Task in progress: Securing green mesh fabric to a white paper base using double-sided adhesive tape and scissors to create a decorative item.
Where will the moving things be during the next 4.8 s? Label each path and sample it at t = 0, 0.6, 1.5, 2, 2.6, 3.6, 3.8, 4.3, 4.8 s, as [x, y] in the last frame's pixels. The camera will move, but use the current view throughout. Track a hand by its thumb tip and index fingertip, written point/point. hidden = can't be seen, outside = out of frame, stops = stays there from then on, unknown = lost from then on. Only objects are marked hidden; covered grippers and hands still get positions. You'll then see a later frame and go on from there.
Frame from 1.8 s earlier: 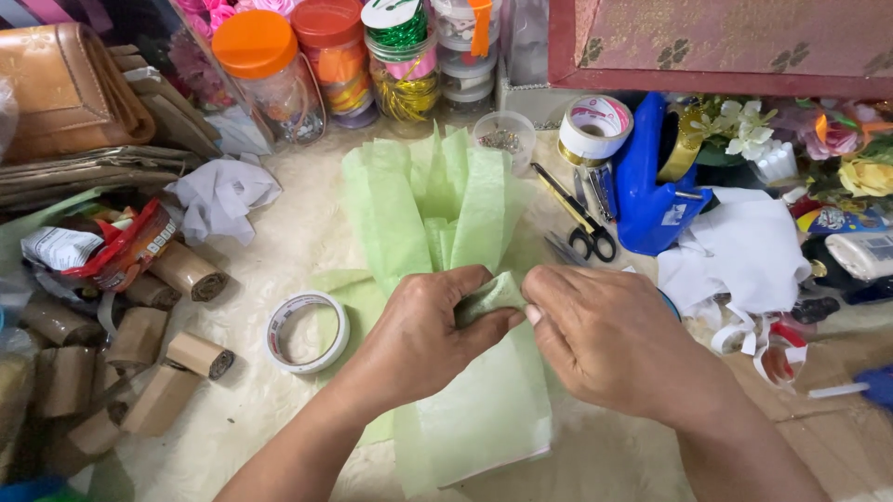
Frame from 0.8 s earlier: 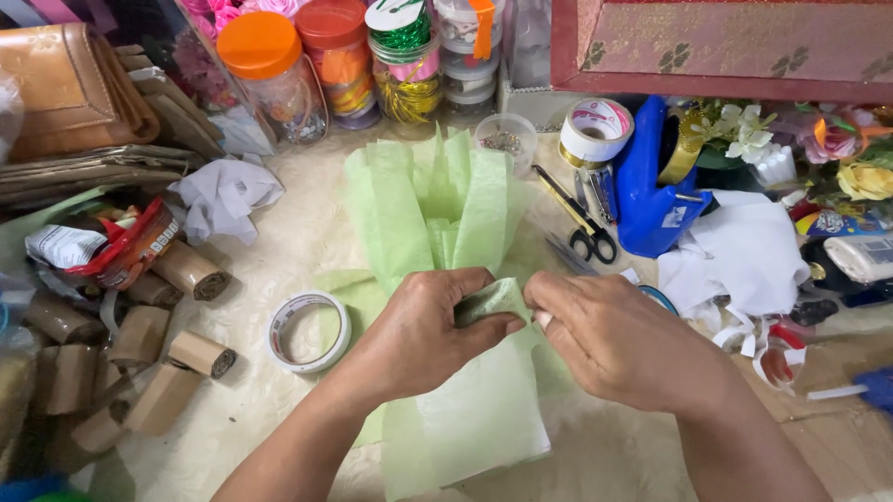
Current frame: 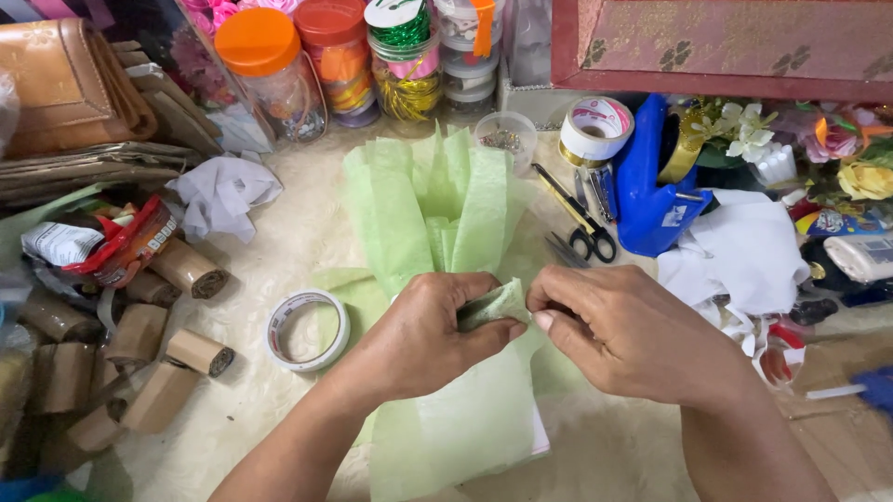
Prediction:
light green mesh sheet with tape tabs: [458, 393] [455, 396] [454, 414] [455, 414] [473, 391] [551, 309] [554, 336] [548, 422] [537, 427]
small white square of tape backing: hidden hidden hidden hidden hidden [505, 246] [526, 262] [567, 339] [558, 346]
left hand: [518, 325]/[458, 329] [518, 327]/[457, 328] [516, 336]/[462, 340] [518, 337]/[470, 344] [521, 325]/[474, 336] [484, 287]/[482, 296] [495, 293]/[489, 316] [524, 360]/[535, 352] [523, 355]/[541, 345]
right hand: [543, 316]/[554, 327] [546, 317]/[551, 329] [544, 320]/[555, 332] [547, 320]/[556, 330] [741, 228]/[756, 231] [652, 257]/[650, 278] [696, 323]/[687, 340] [631, 321]/[633, 317] [564, 339]/[586, 352]

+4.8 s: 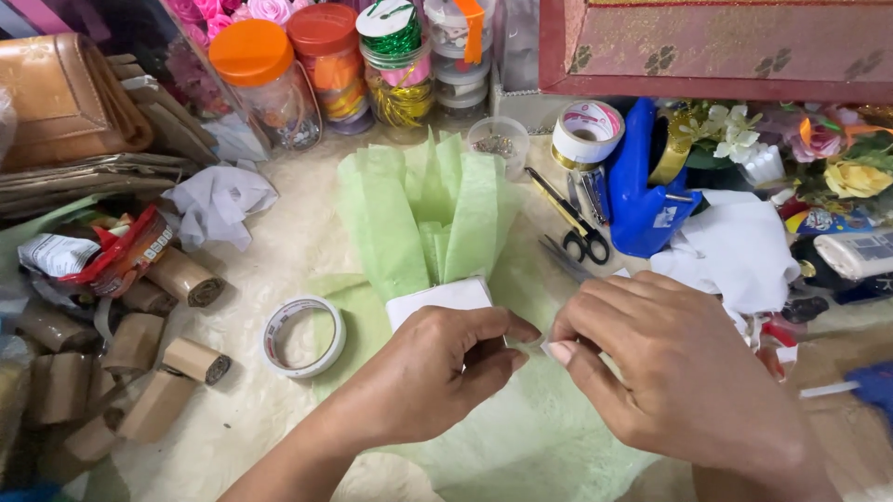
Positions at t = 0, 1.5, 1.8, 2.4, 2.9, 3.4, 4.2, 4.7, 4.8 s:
light green mesh sheet with tape tabs: [530, 430] [519, 420] [510, 416] [510, 415] [506, 416] [499, 407] [506, 407] stops
small white square of tape backing: [550, 349] hidden hidden hidden hidden hidden hidden [526, 318] [527, 317]
left hand: [516, 358]/[534, 348] [533, 341]/[527, 338] [524, 337]/[519, 337] [522, 340]/[518, 344] [518, 339]/[520, 339] [516, 336]/[510, 338] stops
right hand: [556, 342]/[578, 354] [553, 329]/[569, 337] [551, 330]/[558, 339] [539, 335]/[553, 340] [540, 328]/[555, 341] [544, 327]/[536, 328] [533, 316]/[541, 329] [540, 319]/[545, 328] [544, 319]/[547, 327]

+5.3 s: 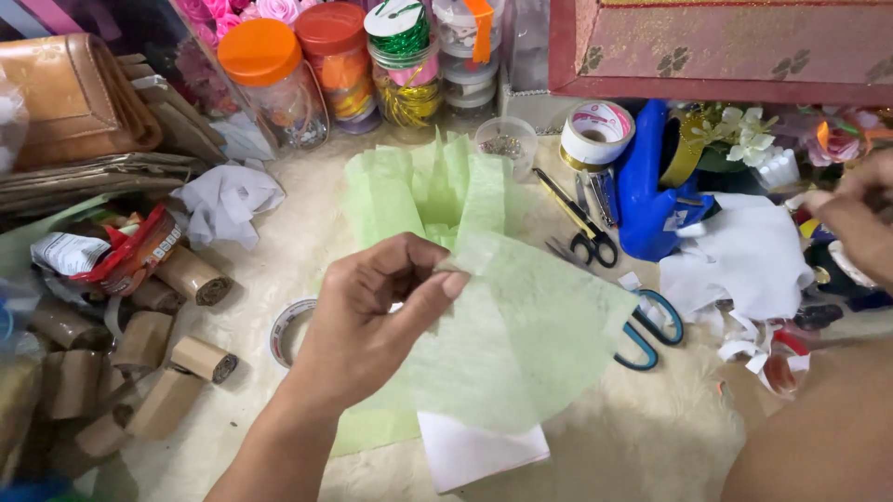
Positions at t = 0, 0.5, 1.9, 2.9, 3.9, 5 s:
light green mesh sheet with tape tabs: [513, 332] [564, 347] [397, 352] [479, 389] stops
left hand: [458, 279]/[452, 282] [569, 451]/[575, 423] [343, 405]/[343, 381] [397, 424]/[401, 398] [401, 425]/[386, 385] [403, 431]/[387, 389]
right hand: [806, 197]/[827, 202] [688, 317]/[624, 340] [453, 362]/[469, 369] [567, 355]/[566, 356] [564, 356]/[585, 376] [567, 363]/[587, 380]

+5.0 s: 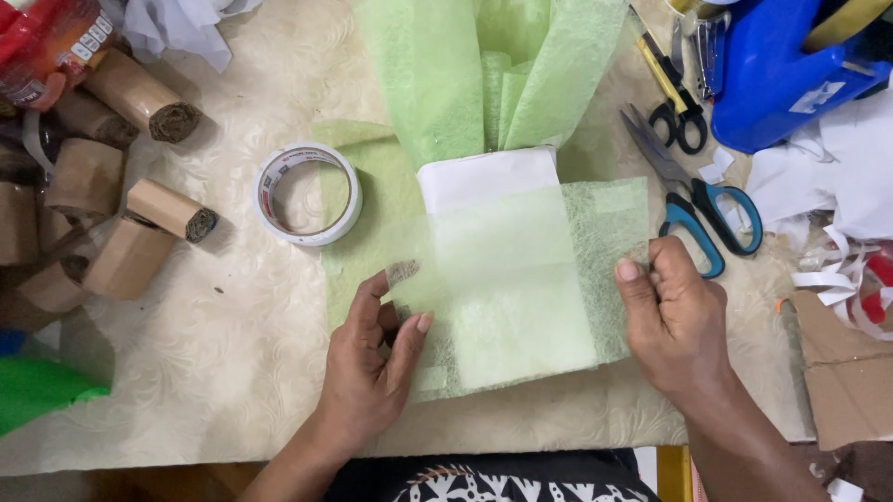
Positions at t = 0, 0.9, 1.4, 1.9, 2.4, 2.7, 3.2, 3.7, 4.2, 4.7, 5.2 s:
left hand: [422, 323]/[403, 274] [421, 319]/[406, 269] [422, 318]/[410, 268] [422, 317]/[409, 265] [422, 316]/[410, 265] [422, 316]/[387, 249] [427, 316]/[414, 252] [437, 316]/[433, 257] [436, 316]/[433, 260] [425, 320]/[423, 253] [442, 322]/[429, 247]
right hand: [625, 268]/[642, 288] [627, 269]/[644, 293] [627, 269]/[643, 292] [626, 271]/[643, 293] [622, 269]/[639, 290] [619, 268]/[637, 288] [608, 269]/[631, 291] [593, 273]/[609, 289] [590, 282]/[594, 294] [588, 276]/[618, 201] [583, 287]/[561, 222]

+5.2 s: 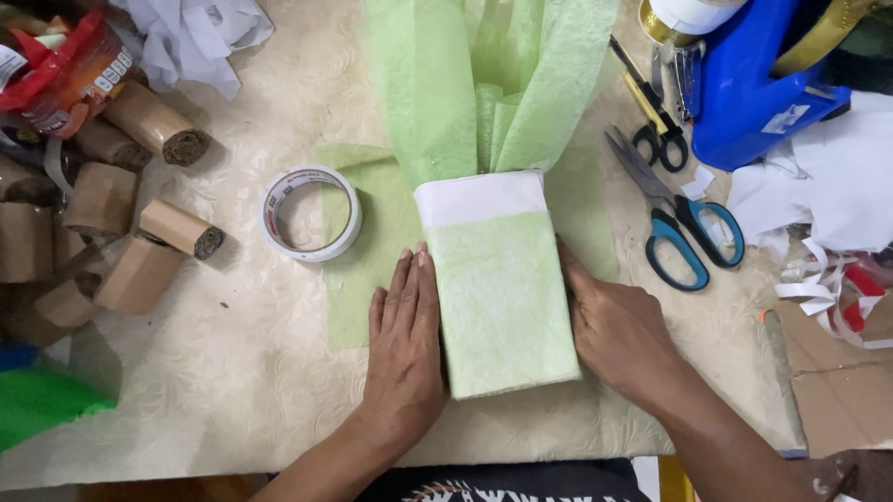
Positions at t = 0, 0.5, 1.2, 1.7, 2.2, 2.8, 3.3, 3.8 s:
light green mesh sheet with tape tabs: [502, 303] [500, 301] [504, 302] [498, 297] [501, 298] [498, 299] [530, 291] [563, 230]
white paper box with green mesh plume: [483, 197] [483, 197] [483, 197] [482, 191] [484, 191] [481, 192] [503, 163] [541, 116]
left hand: [438, 333]/[425, 260] [434, 334]/[419, 261] [405, 303]/[374, 231] [474, 285]/[417, 224] [532, 334]/[502, 237] [493, 302]/[433, 228] [484, 308]/[425, 216] [421, 245]/[411, 195]
right hand: [573, 298]/[551, 236] [572, 316]/[553, 254] [646, 263]/[631, 188] [535, 292]/[558, 215] [535, 310]/[529, 232] [526, 289]/[562, 209] [565, 280]/[586, 182] [610, 215]/[621, 137]

